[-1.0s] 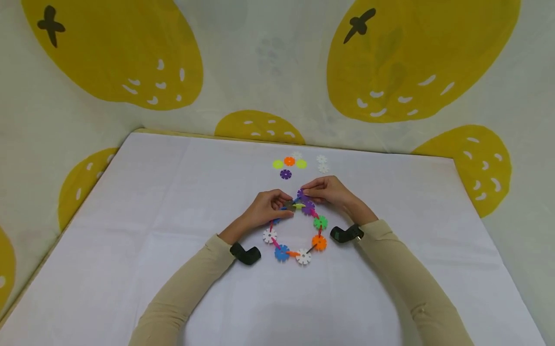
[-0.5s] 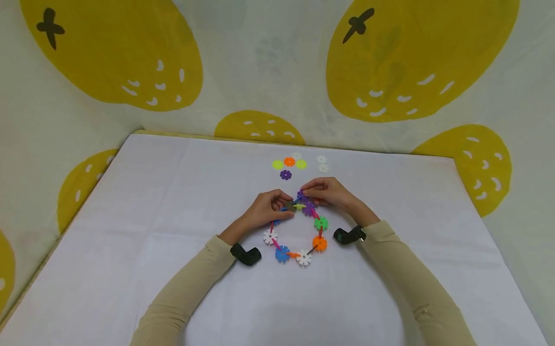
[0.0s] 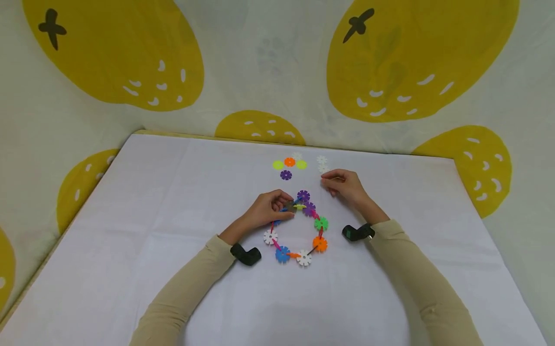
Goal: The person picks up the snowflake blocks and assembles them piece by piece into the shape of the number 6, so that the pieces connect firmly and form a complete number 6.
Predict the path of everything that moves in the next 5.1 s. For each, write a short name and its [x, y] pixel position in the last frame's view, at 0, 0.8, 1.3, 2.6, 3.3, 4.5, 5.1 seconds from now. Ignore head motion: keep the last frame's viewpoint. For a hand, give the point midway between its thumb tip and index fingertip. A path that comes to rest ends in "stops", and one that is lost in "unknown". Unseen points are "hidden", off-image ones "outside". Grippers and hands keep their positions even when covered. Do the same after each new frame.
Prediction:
white snowflake block: [323, 168] [323, 168] [322, 175] [310, 192] [308, 193] [304, 190] [298, 188]
purple snowflake block: [303, 197] [303, 196] [301, 194] [299, 193] [298, 196] [297, 193] [291, 193]
right hand: [328, 179] [331, 169] [332, 173] [320, 193] [317, 194] [313, 190] [308, 188]

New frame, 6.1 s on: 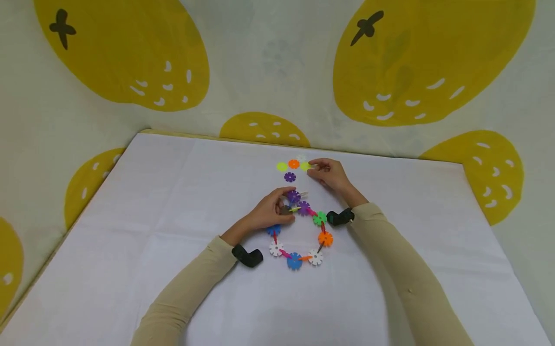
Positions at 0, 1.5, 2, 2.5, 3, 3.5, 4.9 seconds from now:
neon yellow snowflake block: [305, 166] [309, 178] [310, 186] [310, 189] [309, 191] [308, 193] [294, 194]
purple snowflake block: [294, 197] [293, 199] [292, 198] [291, 198] [292, 198] [291, 200] [283, 210]
left hand: [300, 203] [300, 203] [299, 202] [300, 202] [300, 203] [300, 203] [295, 194]
right hand: [314, 167] [317, 177] [317, 181] [317, 184] [316, 187] [314, 188] [303, 190]

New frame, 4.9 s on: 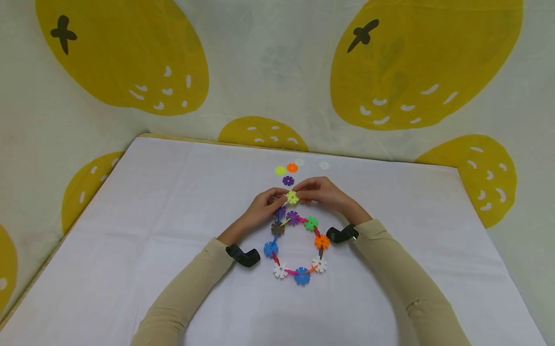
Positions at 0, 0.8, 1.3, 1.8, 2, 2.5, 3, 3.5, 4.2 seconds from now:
purple snowflake block: [288, 181] [288, 181] [288, 180] [292, 187] [295, 188] [300, 198] [299, 203] stops
right hand: [301, 193] [299, 180] [295, 180] [302, 185] [303, 187] [309, 196] [310, 203] [309, 203] [305, 202]

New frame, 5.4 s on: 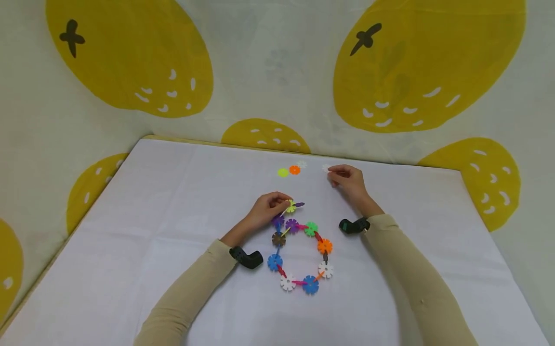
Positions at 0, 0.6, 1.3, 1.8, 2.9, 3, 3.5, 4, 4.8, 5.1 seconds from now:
white snowflake block: [327, 167] [326, 167] [327, 172] [326, 179] [316, 200] [314, 202] [310, 205] [308, 205] [306, 205] [304, 202]
right hand: [335, 172] [335, 167] [334, 171] [333, 174] [323, 196] [321, 198] [317, 201] [314, 201] stops

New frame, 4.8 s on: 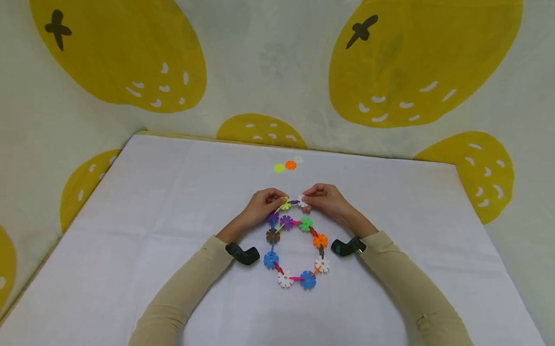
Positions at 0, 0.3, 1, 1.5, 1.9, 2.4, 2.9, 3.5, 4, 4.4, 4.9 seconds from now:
white snowflake block: [277, 210] [278, 210] [273, 215] [271, 220] stops
neon yellow snowflake block: [285, 205] [285, 203] [279, 208] [276, 212] stops
white snowflake block: [303, 201] [301, 199] [293, 198] [292, 201] [290, 200] stops
white snowflake block: [298, 160] [298, 160] [298, 160] [298, 160] [298, 160] [298, 160] [298, 158] [301, 163] [304, 174] [303, 187] [300, 197]
purple snowflake block: [273, 220] [274, 219] [269, 224] [266, 228] stops
right hand: [309, 197] [307, 196] [301, 195] [298, 195] [303, 177] [306, 162] [305, 157] [308, 164] [311, 173] [312, 184] [310, 199]

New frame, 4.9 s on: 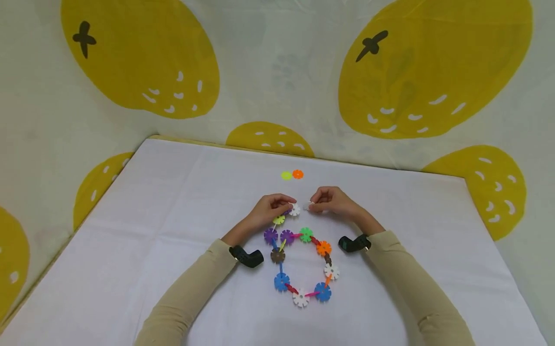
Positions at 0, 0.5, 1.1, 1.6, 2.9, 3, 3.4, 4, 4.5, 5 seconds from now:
orange snowflake block: [297, 174] [297, 174] [297, 174] [297, 174] [297, 174] [297, 174] [297, 173] [300, 178] [307, 190] [312, 202]
right hand: [317, 207] [315, 213] [314, 214] [310, 214] [305, 181] [303, 179] [303, 172] [308, 177] [313, 185] [316, 197]

